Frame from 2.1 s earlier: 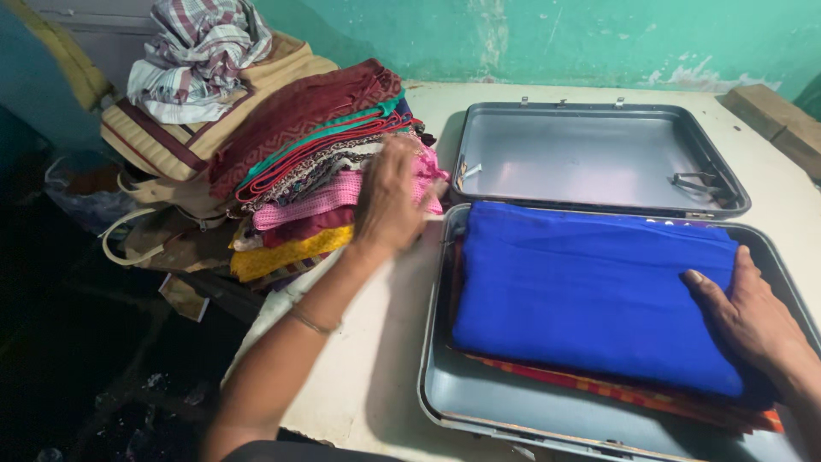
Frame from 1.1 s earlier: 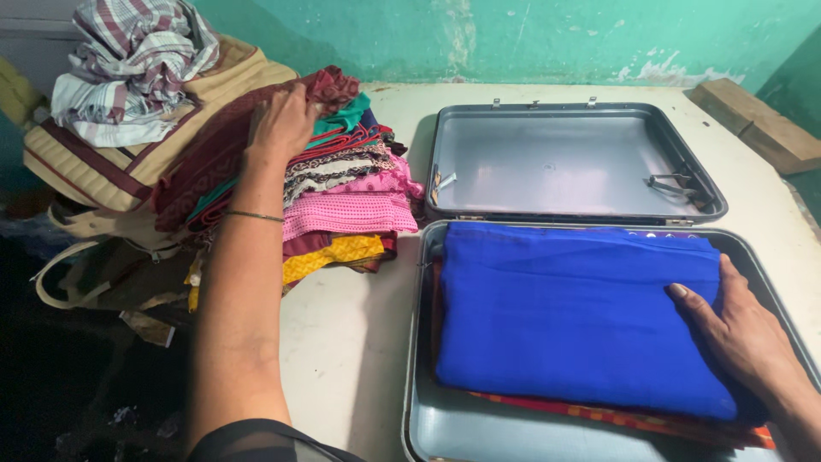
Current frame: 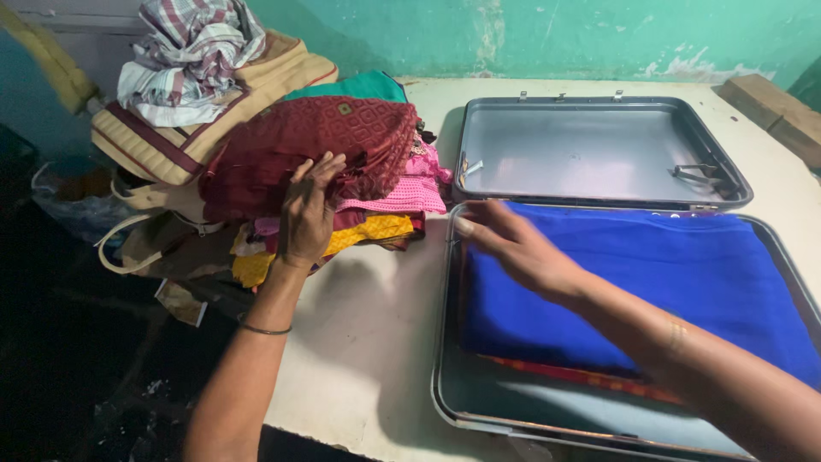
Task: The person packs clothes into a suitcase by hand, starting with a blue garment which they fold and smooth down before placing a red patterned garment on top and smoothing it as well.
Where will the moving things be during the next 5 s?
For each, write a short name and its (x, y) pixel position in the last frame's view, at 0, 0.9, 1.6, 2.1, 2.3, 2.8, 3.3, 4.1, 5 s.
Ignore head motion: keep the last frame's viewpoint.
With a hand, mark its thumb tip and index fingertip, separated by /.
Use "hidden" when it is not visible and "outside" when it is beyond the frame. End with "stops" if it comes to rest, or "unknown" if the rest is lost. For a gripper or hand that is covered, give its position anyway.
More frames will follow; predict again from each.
red patterned folded garment: (312, 154) (303, 177) (307, 253) (519, 318) (666, 356) (720, 348) (623, 294) (649, 303) (654, 310)
left hand: (336, 190)/(341, 162) (305, 255)/(327, 240) (281, 253)/(282, 226) (453, 277)/(485, 267) (635, 300)/(660, 255) (646, 235)/(653, 209) (463, 292)/(525, 268) (513, 263)/(517, 243) (490, 247)/(497, 241)
right hand: (464, 222)/(457, 206) (376, 204)/(366, 204) (381, 377)/(362, 341) (542, 325)/(521, 295) (622, 323)/(601, 287) (667, 294)/(669, 250) (587, 309)/(590, 257) (677, 293)/(699, 231) (811, 329)/outside

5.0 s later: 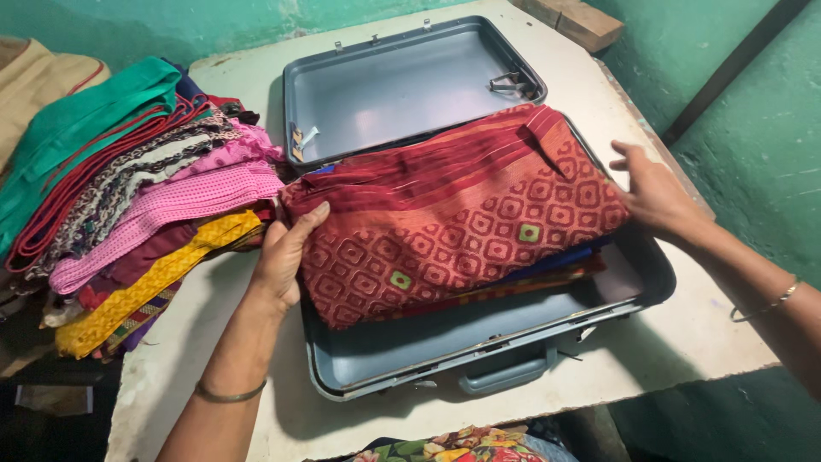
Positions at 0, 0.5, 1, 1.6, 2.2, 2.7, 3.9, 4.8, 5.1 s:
left hand: (320, 212)/(330, 203) (342, 256)/(330, 222) (343, 208)/(342, 185) (329, 235)/(330, 213) (334, 241)/(339, 222) (339, 232)/(342, 215) (344, 216)/(320, 184) (439, 262)/(435, 203) (437, 256)/(431, 194)
right hand: (603, 182)/(620, 139) (556, 276)/(539, 256) (391, 347)/(377, 311) (552, 263)/(554, 247) (586, 161)/(569, 186) (535, 141)/(530, 163) (563, 152)/(570, 135) (557, 159)/(574, 143) (592, 148)/(601, 138)

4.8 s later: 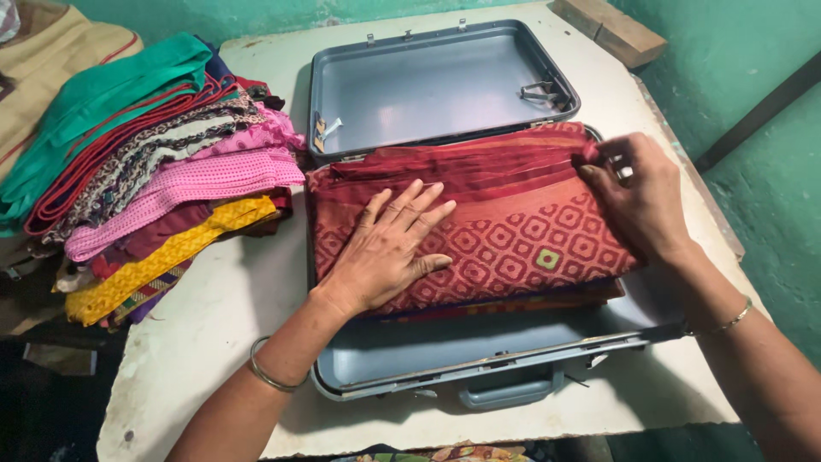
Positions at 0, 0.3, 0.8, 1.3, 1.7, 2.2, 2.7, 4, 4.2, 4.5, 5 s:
left hand: (449, 265)/(451, 204) (447, 258)/(447, 194) (438, 215)/(437, 162) (431, 196)/(431, 153) (406, 178)/(397, 145) (350, 174)/(307, 131) (494, 251)/(499, 188) (435, 214)/(407, 154) (404, 204)/(370, 152) (429, 296)/(406, 219) (389, 274)/(418, 236)
right hand: (582, 170)/(601, 154) (617, 161)/(628, 151) (457, 293)/(454, 215) (506, 197)/(542, 131) (546, 170)/(592, 141) (587, 144)/(592, 154) (599, 149)/(614, 136) (538, 180)/(583, 130) (574, 167)/(597, 144) (637, 169)/(668, 131) (446, 379)/(416, 325)

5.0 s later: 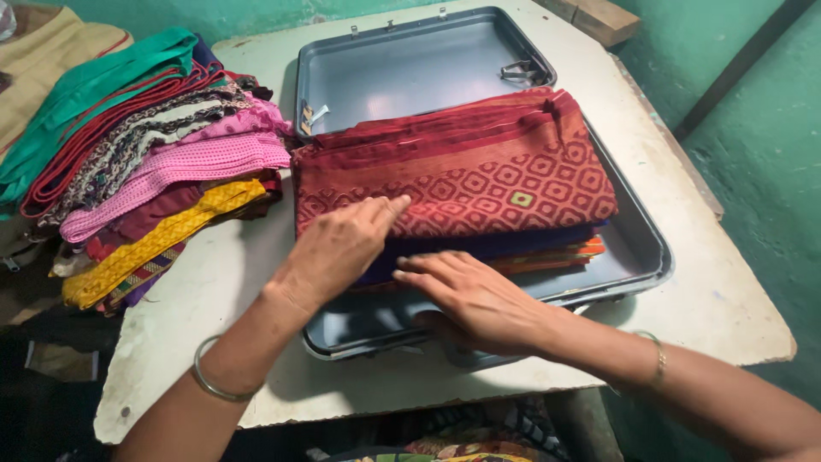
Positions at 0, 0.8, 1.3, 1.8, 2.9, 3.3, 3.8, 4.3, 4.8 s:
left hand: (373, 234)/(399, 196) (364, 254)/(391, 216) (355, 290)/(361, 209) (438, 212)/(436, 165) (415, 210)/(370, 142) (369, 189)/(319, 149) (323, 204)/(294, 186) (355, 196)/(342, 189) (354, 194)/(377, 207)
right hand: (429, 326)/(398, 273) (594, 249)/(581, 228) (527, 223)/(524, 156) (443, 220)/(439, 151) (516, 179)/(569, 114) (548, 155)/(589, 111) (601, 145)/(568, 164) (584, 157)/(555, 173) (579, 158)/(552, 181)

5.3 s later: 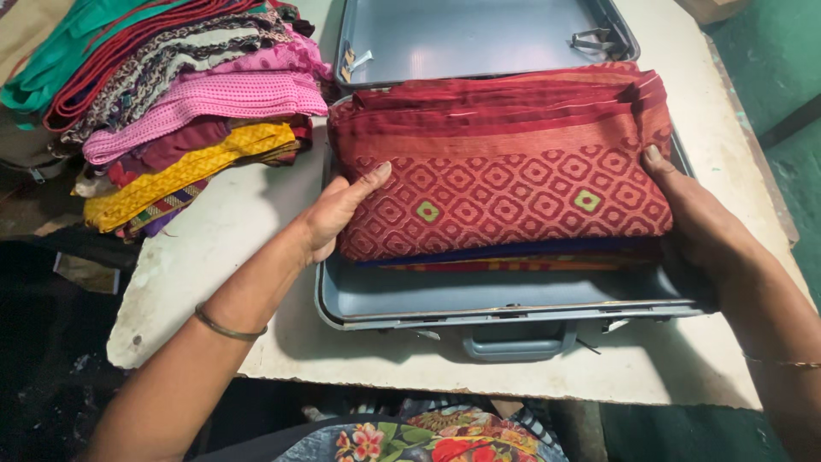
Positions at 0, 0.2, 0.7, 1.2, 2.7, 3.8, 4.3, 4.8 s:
red patterned folded garment: (503, 164) (504, 165) (511, 163) (499, 162) (512, 157) (516, 154) (511, 151) (508, 149)
left hand: (384, 168)/(404, 177) (368, 169)/(329, 146) (382, 156)/(409, 164) (401, 209)/(334, 142) (397, 237)/(430, 195) (411, 251)/(415, 233) (415, 243)/(403, 223) (416, 238)/(410, 220)
right hand: (650, 153)/(608, 175) (657, 150)/(612, 162) (672, 150)/(616, 157) (676, 145)/(645, 144) (601, 252)/(605, 172) (616, 243)/(625, 163) (610, 251)/(617, 166) (630, 212)/(615, 168)

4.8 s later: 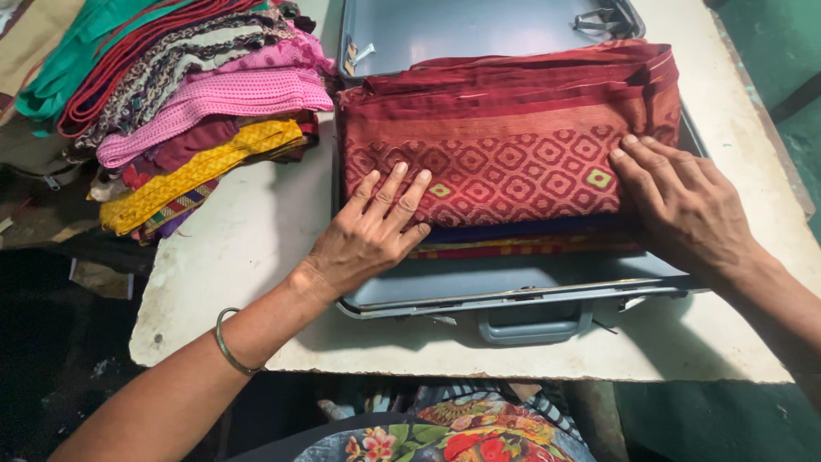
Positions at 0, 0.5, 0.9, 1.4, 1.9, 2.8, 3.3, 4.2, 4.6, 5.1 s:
left hand: (422, 232)/(415, 215) (413, 236)/(419, 221) (452, 213)/(459, 157) (502, 176)/(503, 107) (464, 125)/(439, 69) (440, 102)/(414, 43) (492, 170)/(483, 94) (454, 147)/(424, 82) (432, 126)/(374, 75) (394, 116)/(355, 91)
right hand: (637, 195)/(619, 151) (643, 211)/(630, 159) (527, 257)/(527, 174) (545, 148)/(577, 68) (597, 106)/(635, 57) (634, 80)/(686, 42) (674, 50)/outside (539, 150)/(582, 70) (582, 119)/(640, 56) (621, 103)/(635, 89)

